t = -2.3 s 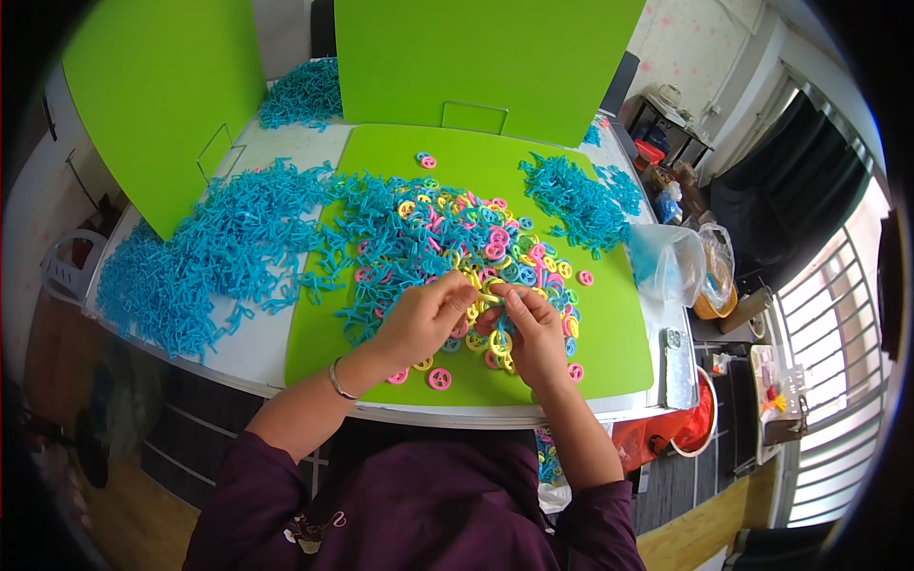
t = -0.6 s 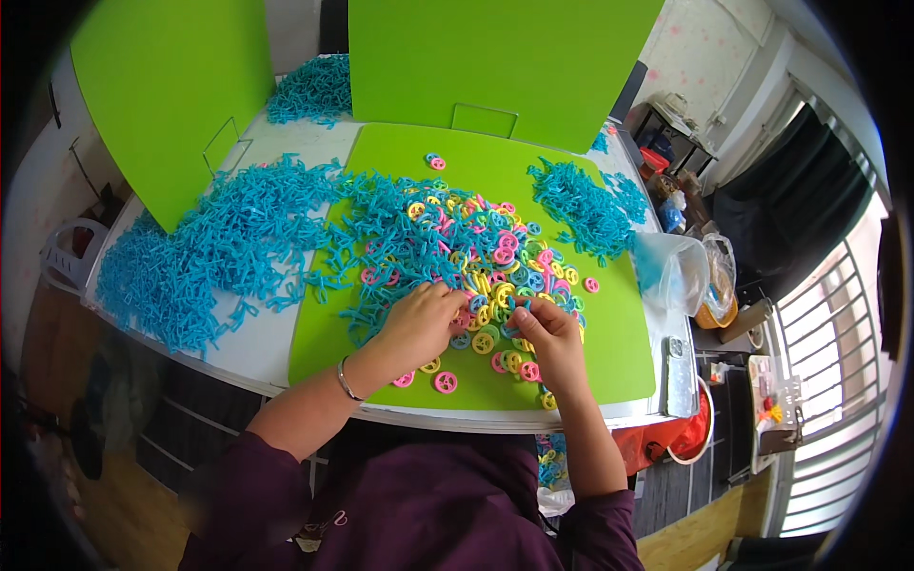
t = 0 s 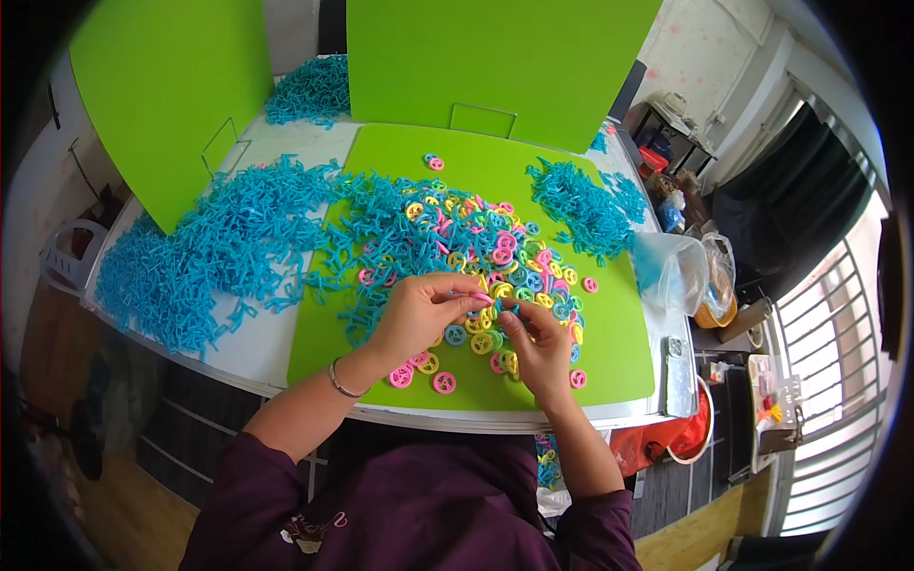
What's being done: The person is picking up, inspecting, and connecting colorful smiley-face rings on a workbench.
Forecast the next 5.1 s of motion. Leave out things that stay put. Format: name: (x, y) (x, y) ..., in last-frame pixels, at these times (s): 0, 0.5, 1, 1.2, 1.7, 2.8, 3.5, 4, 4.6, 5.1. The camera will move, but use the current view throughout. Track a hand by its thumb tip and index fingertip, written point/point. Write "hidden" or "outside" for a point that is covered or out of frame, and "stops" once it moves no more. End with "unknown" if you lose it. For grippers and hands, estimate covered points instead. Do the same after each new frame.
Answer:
blue plastic connector: (501, 307) (508, 313) (505, 314) (486, 307) (522, 310) (505, 329) (499, 335) (503, 333) (505, 339) hidden
pink plastic ring: (480, 297) (496, 307) (493, 306) (467, 278) (504, 340) (498, 358) (493, 360) (494, 360) (501, 360) (547, 431)
left hand: (479, 300)/(481, 292) (484, 305)/(490, 301) (486, 309)/(492, 300) (467, 282)/(475, 277) (436, 324)/(433, 307) (481, 313)/(488, 320) (484, 312)/(489, 321) (483, 313)/(487, 322) (491, 323)/(490, 321) (414, 294)/(402, 282)
right hand: (506, 317)/(507, 302) (496, 322)/(496, 306) (500, 329)/(504, 301) (510, 329)/(511, 292) (520, 318)/(512, 309) (500, 328)/(498, 322) (496, 333)/(490, 322) (497, 324)/(493, 321) (511, 314)/(502, 316) (561, 419)/(551, 412)

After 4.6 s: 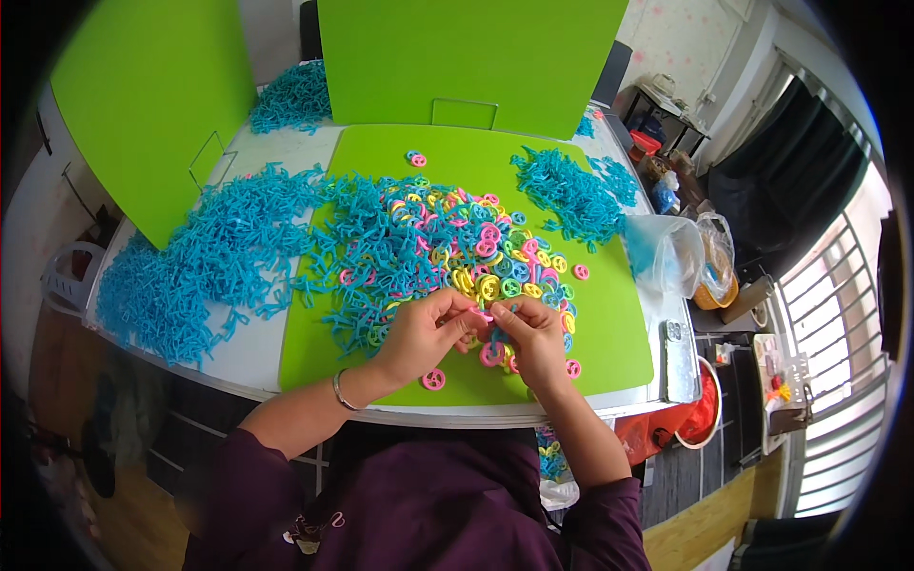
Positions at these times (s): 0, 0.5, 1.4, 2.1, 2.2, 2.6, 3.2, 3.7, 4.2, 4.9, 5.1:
pink plastic ring: (491, 354) (542, 424) hidden hidden hidden hidden hidden hidden hidden hidden hidden
blue plastic connector: hidden hidden hidden (477, 300) (479, 302) (479, 306) (480, 306) (474, 310) (469, 298) (490, 314) (487, 331)
yellow plastic ring: hidden hidden hidden (463, 296) (465, 298) (471, 300) (473, 302) (468, 303) (448, 272) (482, 348) (485, 355)
left hand: (477, 317)/(477, 315) (400, 292)/(387, 281) (435, 323)/(436, 309) (459, 299)/(463, 290) (460, 298)/(465, 291) (461, 298)/(468, 292) (458, 298)/(465, 292) (461, 300)/(465, 296) (445, 281)/(451, 268) (428, 297)/(427, 290) (461, 297)/(465, 294)
right hand: (498, 307)/(489, 309) (555, 411)/(545, 404) (480, 311)/(481, 286) (478, 312)/(477, 297) (476, 314)/(475, 298) (474, 316)/(478, 291) (472, 319)/(477, 289) (474, 317)/(474, 292) (486, 320)/(500, 268) (494, 312)/(485, 303) (488, 310)/(480, 307)

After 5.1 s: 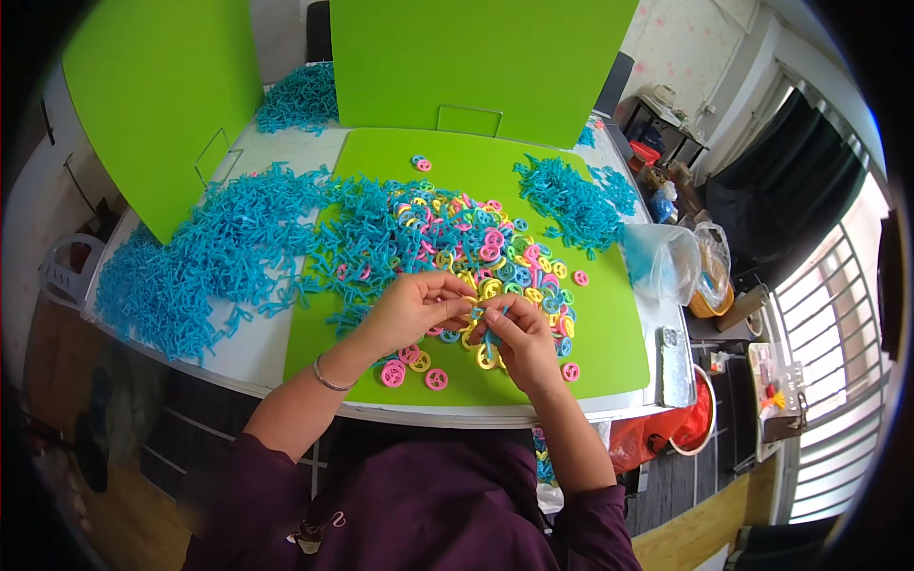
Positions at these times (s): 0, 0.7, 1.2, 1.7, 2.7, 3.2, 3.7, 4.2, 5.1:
blue plastic connector: (490, 333) (487, 333) (481, 333) (492, 309) hidden hidden hidden hidden hidden
blue plastic connector: hidden hidden hidden hidden hidden hidden (504, 323) (490, 325) (484, 323)
pink plastic ring: (408, 353) (408, 353) (408, 353) (408, 353) (408, 353) (408, 353) (414, 347) (463, 308) (476, 313)
left hand: (465, 299)/(468, 296) (464, 308)/(474, 304) (464, 302)/(467, 302) (462, 304)/(466, 301) (389, 350)/(392, 326) (436, 303)/(430, 292) (414, 361)/(427, 336) (465, 314)/(465, 310) (469, 308)/(469, 308)
right hand: (491, 313)/(483, 310) (491, 312)/(491, 308) (484, 315)/(488, 306) (481, 315)/(494, 305) (575, 431)/(566, 414) (511, 398)/(524, 353) (498, 330)/(501, 320) (486, 332)/(489, 327) (483, 330)/(488, 314)

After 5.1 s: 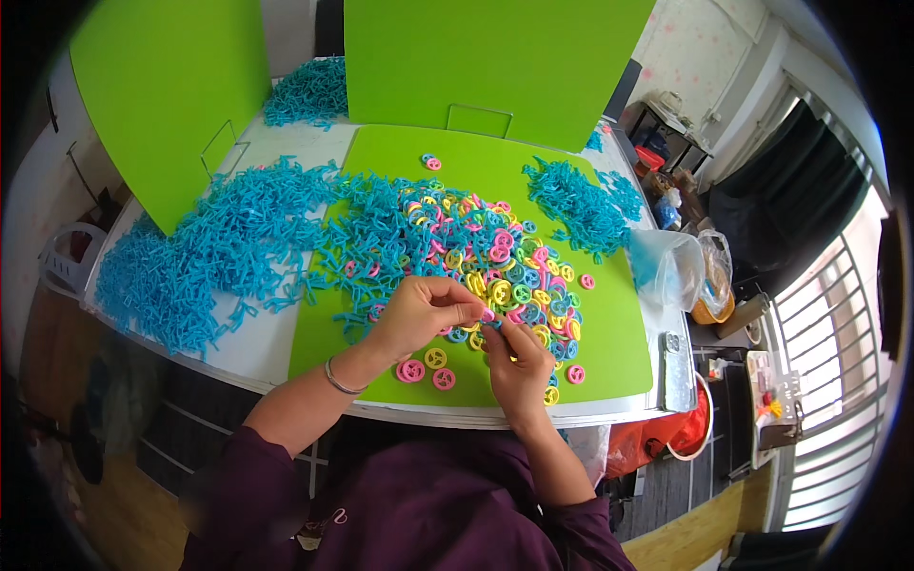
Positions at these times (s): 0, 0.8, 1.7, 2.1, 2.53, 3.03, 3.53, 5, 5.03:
blue plastic connector: (493, 324) (489, 347) (486, 359) (478, 360) (477, 358) (481, 356) hidden hidden hidden
pink plastic ring: (487, 314) hidden (484, 381) (478, 373) (476, 371) (475, 370) hidden hidden hidden
left hand: (479, 308)/(479, 308) (471, 323)/(473, 314) (456, 328)/(457, 334) (454, 323)/(454, 334) (454, 319)/(454, 332) (464, 323)/(464, 335) (459, 323)/(456, 336) (378, 322)/(374, 309) (377, 320)/(373, 307)
right hand: (491, 331)/(497, 315) (503, 349)/(491, 336) (481, 344)/(480, 343) (472, 344)/(472, 343) (474, 345)/(476, 341) (480, 347)/(477, 337) (483, 353)/(471, 340) (565, 446)/(570, 413) (557, 442)/(562, 409)

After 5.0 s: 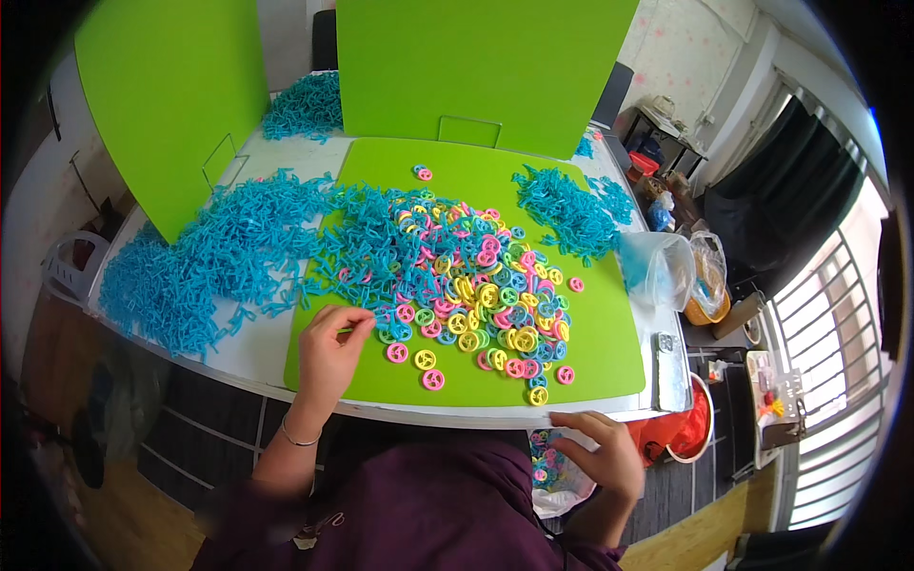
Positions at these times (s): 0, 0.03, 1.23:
blue plastic connector: (380, 320) (379, 312) (472, 363)
yellow plastic ring: (424, 360) (424, 360) (455, 346)
left hand: (370, 326)/(366, 314) (369, 324)/(365, 311) (448, 352)/(447, 350)
right hand: (555, 446)/(559, 413) (547, 442)/(550, 409) (473, 350)/(467, 342)

